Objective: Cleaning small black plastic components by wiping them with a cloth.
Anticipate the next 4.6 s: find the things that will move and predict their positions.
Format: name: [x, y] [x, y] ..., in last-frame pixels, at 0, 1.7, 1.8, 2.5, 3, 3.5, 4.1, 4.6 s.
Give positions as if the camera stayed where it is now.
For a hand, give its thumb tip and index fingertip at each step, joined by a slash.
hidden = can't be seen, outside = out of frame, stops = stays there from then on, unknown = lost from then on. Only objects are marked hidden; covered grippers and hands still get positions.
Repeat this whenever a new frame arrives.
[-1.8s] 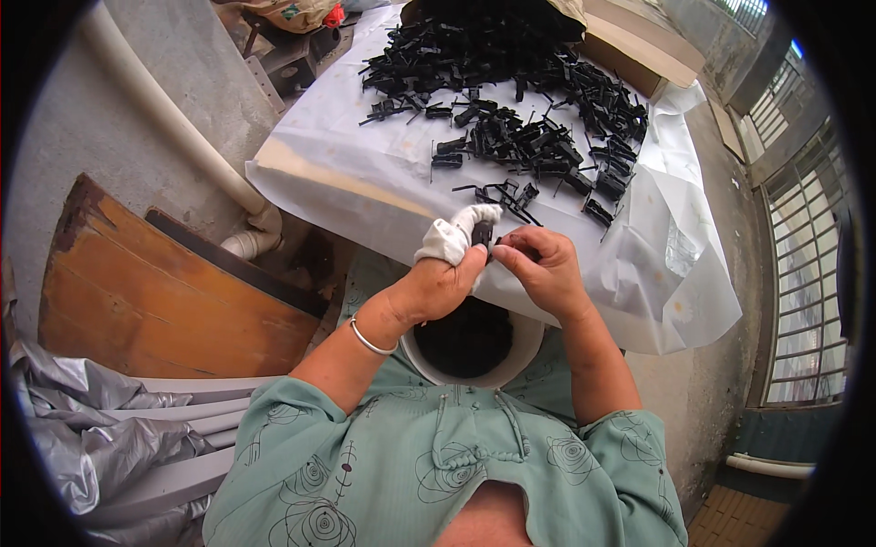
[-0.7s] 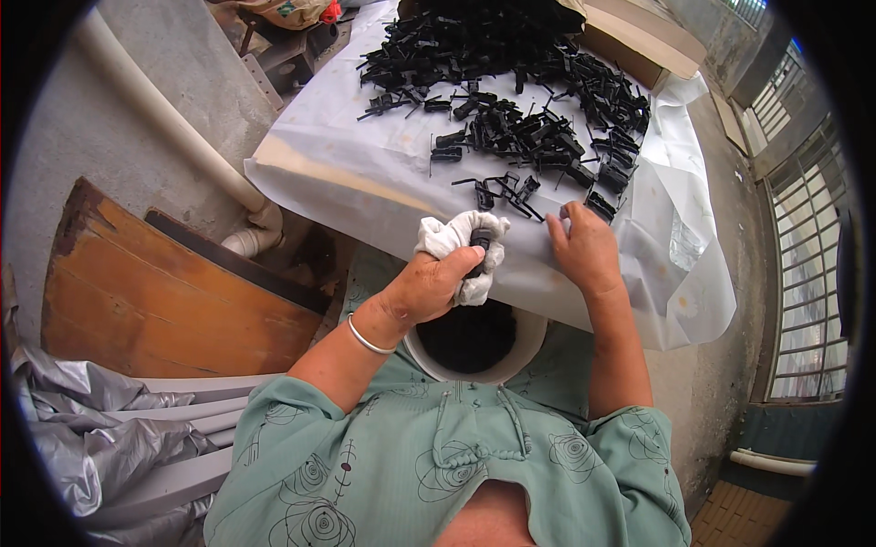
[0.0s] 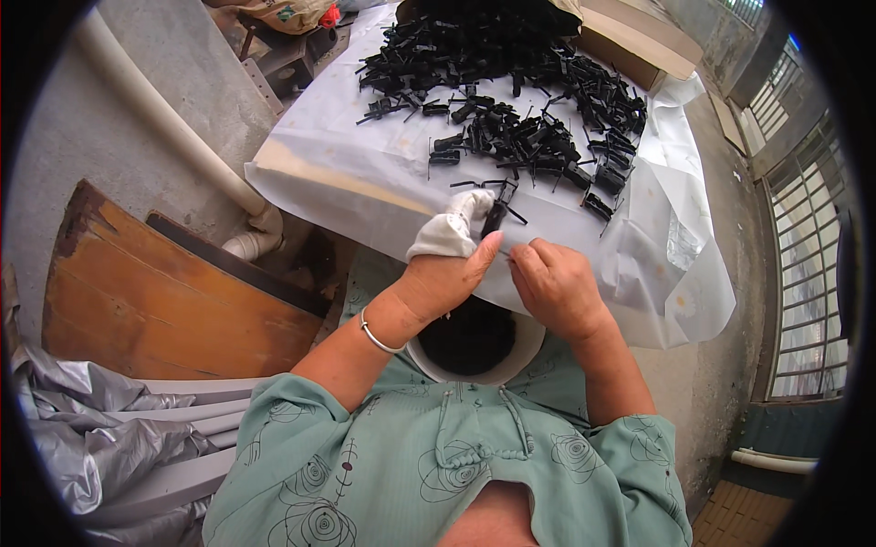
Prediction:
black plastic component: [494, 217] [478, 241] [477, 241] hidden hidden hidden hidden hidden
black plastic component: [505, 195] [505, 195] [505, 195] [510, 192] [494, 237] [485, 237] [461, 223] [475, 239]
left hand: [491, 230]/[483, 197] [483, 259]/[496, 232] [482, 257]/[495, 230] [465, 232]/[479, 229] [488, 242]/[492, 222] [479, 249]/[487, 223] [471, 234]/[473, 206] [478, 252]/[486, 230]
right hand: [517, 262]/[520, 258] [493, 249]/[504, 262] [492, 248]/[503, 261] [515, 225]/[521, 221] [492, 234]/[504, 241] [487, 238]/[480, 256] [491, 254]/[494, 248] [482, 245]/[489, 257]

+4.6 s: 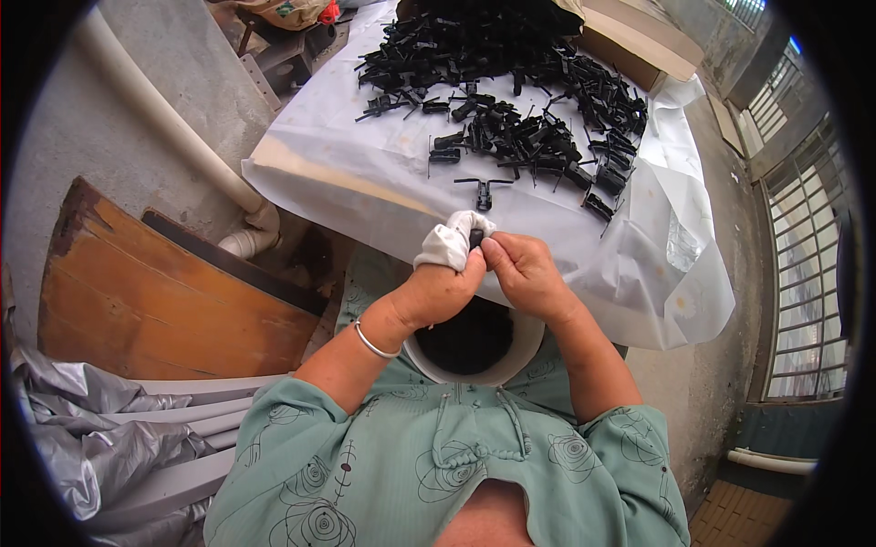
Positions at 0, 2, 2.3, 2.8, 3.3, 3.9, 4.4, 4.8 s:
black plastic component: [483, 194] [480, 244] [476, 234] [486, 244] [480, 244] [485, 273] hidden hidden
black plastic component: [598, 206] [598, 206] [598, 206] [598, 206] [598, 206] [598, 206] [527, 218] [505, 228]
left hand: [479, 251]/[487, 229] [481, 255]/[484, 228] [479, 243]/[478, 209] [491, 257]/[498, 232] [482, 257]/[496, 237] [487, 280]/[496, 252] [491, 241]/[492, 223] [507, 236]/[501, 216]
right hand: [483, 244]/[490, 256] [484, 240]/[480, 263] [493, 246]/[491, 260] [492, 254]/[501, 259] [500, 252]/[500, 271] [563, 226]/[564, 227] [565, 213]/[568, 204] [522, 262]/[522, 256]

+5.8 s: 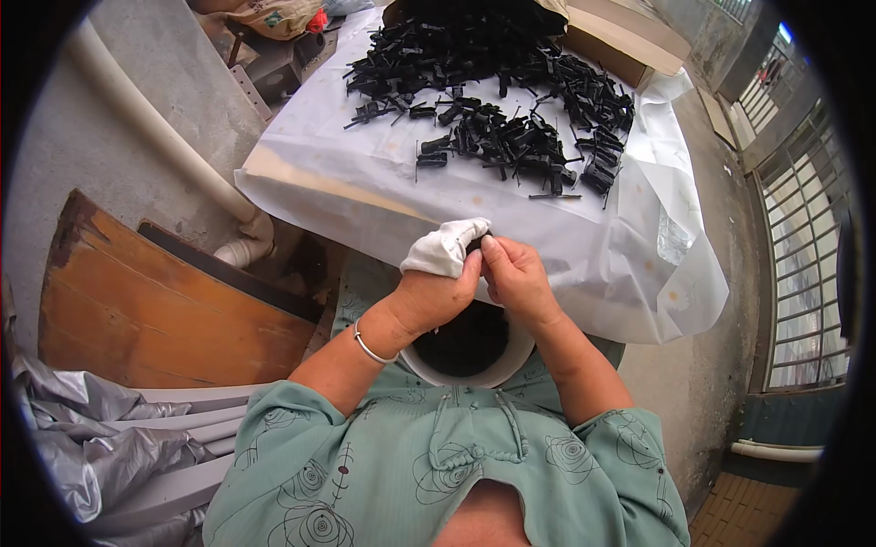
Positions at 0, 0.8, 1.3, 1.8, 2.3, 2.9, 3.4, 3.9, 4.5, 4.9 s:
black plastic component: [478, 243] [481, 244] [472, 243] [462, 230] [479, 245] hidden hidden hidden hidden hidden
black plastic component: hidden hidden hidden hidden hidden hidden [521, 202] [490, 214] [491, 234] [483, 234]
black plastic component: hidden hidden hidden hidden hidden hidden [550, 204] [533, 219] stops
left hand: [477, 251]/[480, 222] [480, 248]/[487, 225] [471, 248]/[476, 223] [472, 240]/[469, 208] [480, 258]/[497, 231] [471, 275]/[479, 252] [470, 228]/[481, 223] [482, 205]/[491, 195] [491, 247]/[495, 223] [490, 249]/[489, 218]
right hand: [483, 238]/[474, 265] [488, 239]/[482, 259] [483, 233]/[474, 259] [487, 252]/[485, 249] [492, 248]/[495, 252] [533, 225]/[539, 236] [534, 226]/[539, 221] [506, 247]/[511, 236] [498, 239]/[501, 256] [498, 241]/[491, 254]

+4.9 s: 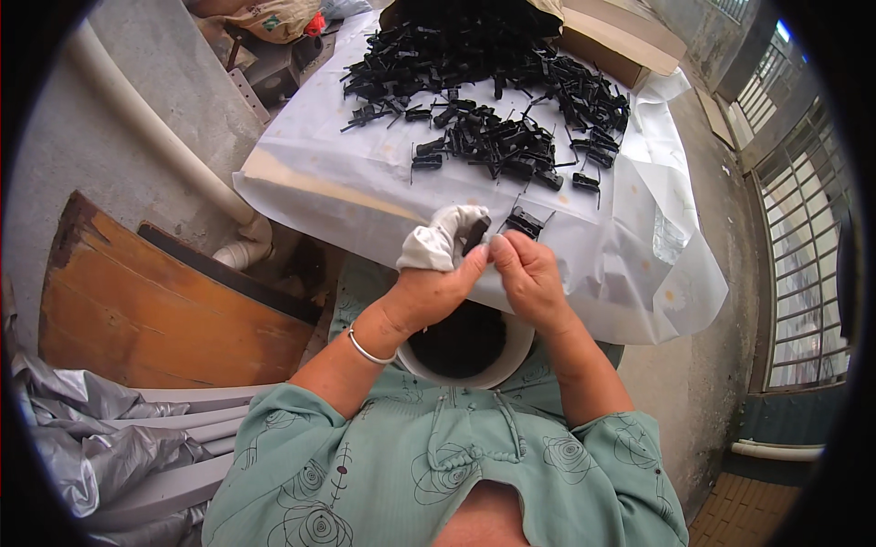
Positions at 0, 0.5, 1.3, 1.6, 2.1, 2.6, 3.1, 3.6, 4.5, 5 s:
black plastic component: [527, 217] [527, 215] [527, 212] [533, 187] [488, 226] [489, 233] [484, 242] [468, 240] [485, 256] [475, 248]
left hand: [483, 248]/[482, 218] [482, 261]/[500, 236] [479, 251]/[486, 229] [486, 225]/[486, 209] [489, 225]/[490, 201] [490, 249]/[493, 225] [483, 250]/[484, 224] [465, 249]/[466, 226] [484, 268]/[497, 247] [482, 264]/[493, 241]
right hand: [491, 240]/[484, 254] [489, 244]/[497, 244] [534, 214]/[543, 212] [544, 194]/[547, 196] [495, 256]/[504, 248] [497, 235]/[504, 249] [487, 240]/[488, 260] [479, 245]/[472, 263] [489, 262]/[494, 264] [482, 254]/[491, 270]

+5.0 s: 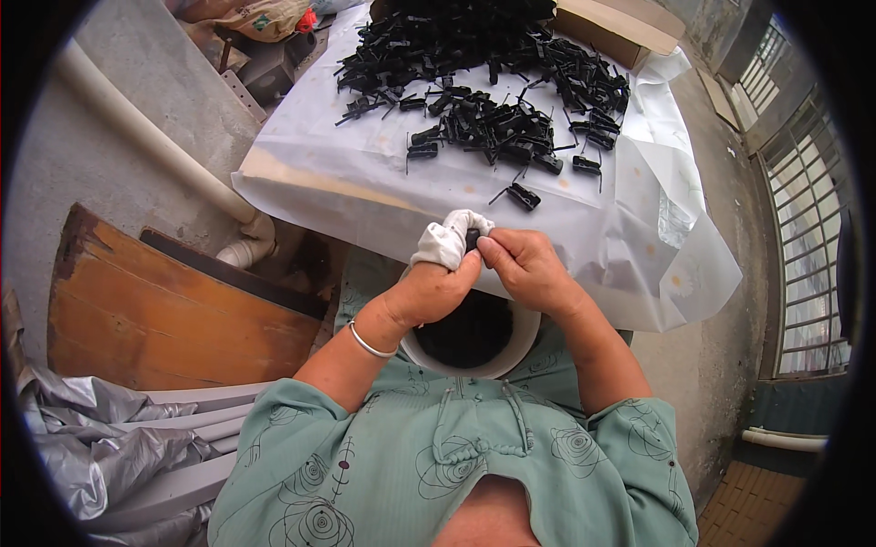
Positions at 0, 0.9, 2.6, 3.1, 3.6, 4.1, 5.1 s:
black plastic component: [523, 197] [492, 229] [474, 230] [471, 234] [453, 213] [473, 216] hidden
left hand: [481, 253]/[492, 230] [489, 245]/[499, 216] [479, 243]/[481, 217] [479, 247]/[484, 221] [469, 227]/[466, 198] [476, 230]/[490, 204] [463, 176]/[485, 155]
right hand: [481, 243]/[492, 259] [503, 256]/[508, 225] [485, 237]/[489, 255] [483, 230]/[480, 252] [489, 252]/[490, 247] [485, 224]/[495, 243] [523, 175]/[533, 161]

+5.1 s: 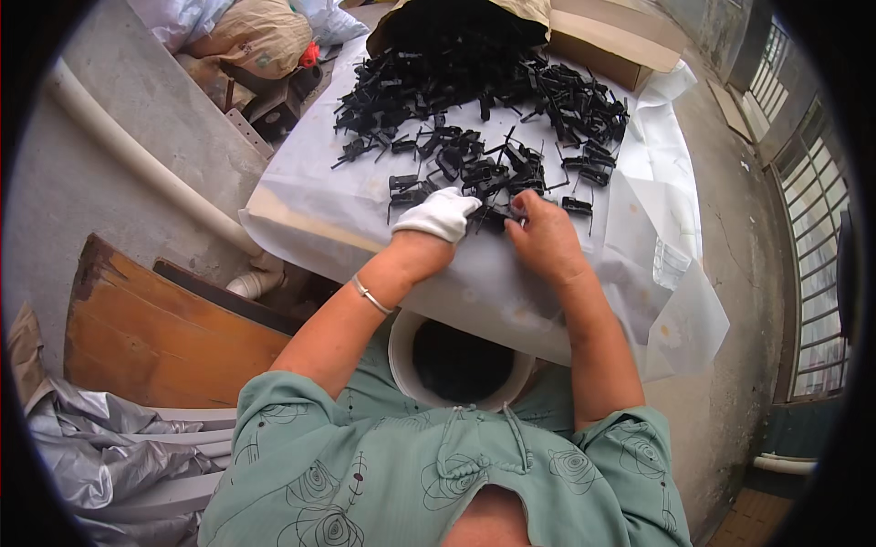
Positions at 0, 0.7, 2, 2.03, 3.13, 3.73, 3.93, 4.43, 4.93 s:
black plastic component: [490, 217] [469, 253] [471, 263] [469, 264] [454, 266] [436, 263] [427, 270] hidden hidden
black plastic component: hidden [492, 223] [492, 223] [492, 223] [492, 223] [492, 223] [492, 223] [472, 221] [468, 238]
left hand: [452, 220]/[475, 198] [468, 263]/[470, 243] [473, 275]/[472, 244] [472, 275]/[472, 244] [465, 276]/[472, 254] [436, 278]/[443, 254] [430, 286]/[435, 261] [452, 230]/[445, 205] [463, 239]/[467, 220]
right hand: [514, 217]/[524, 201] [472, 280]/[479, 268] [473, 263]/[473, 287] [472, 263]/[471, 286] [470, 267]/[480, 281] [436, 266]/[448, 289] [434, 267]/[445, 285] [481, 241]/[484, 239] [469, 230]/[483, 241]

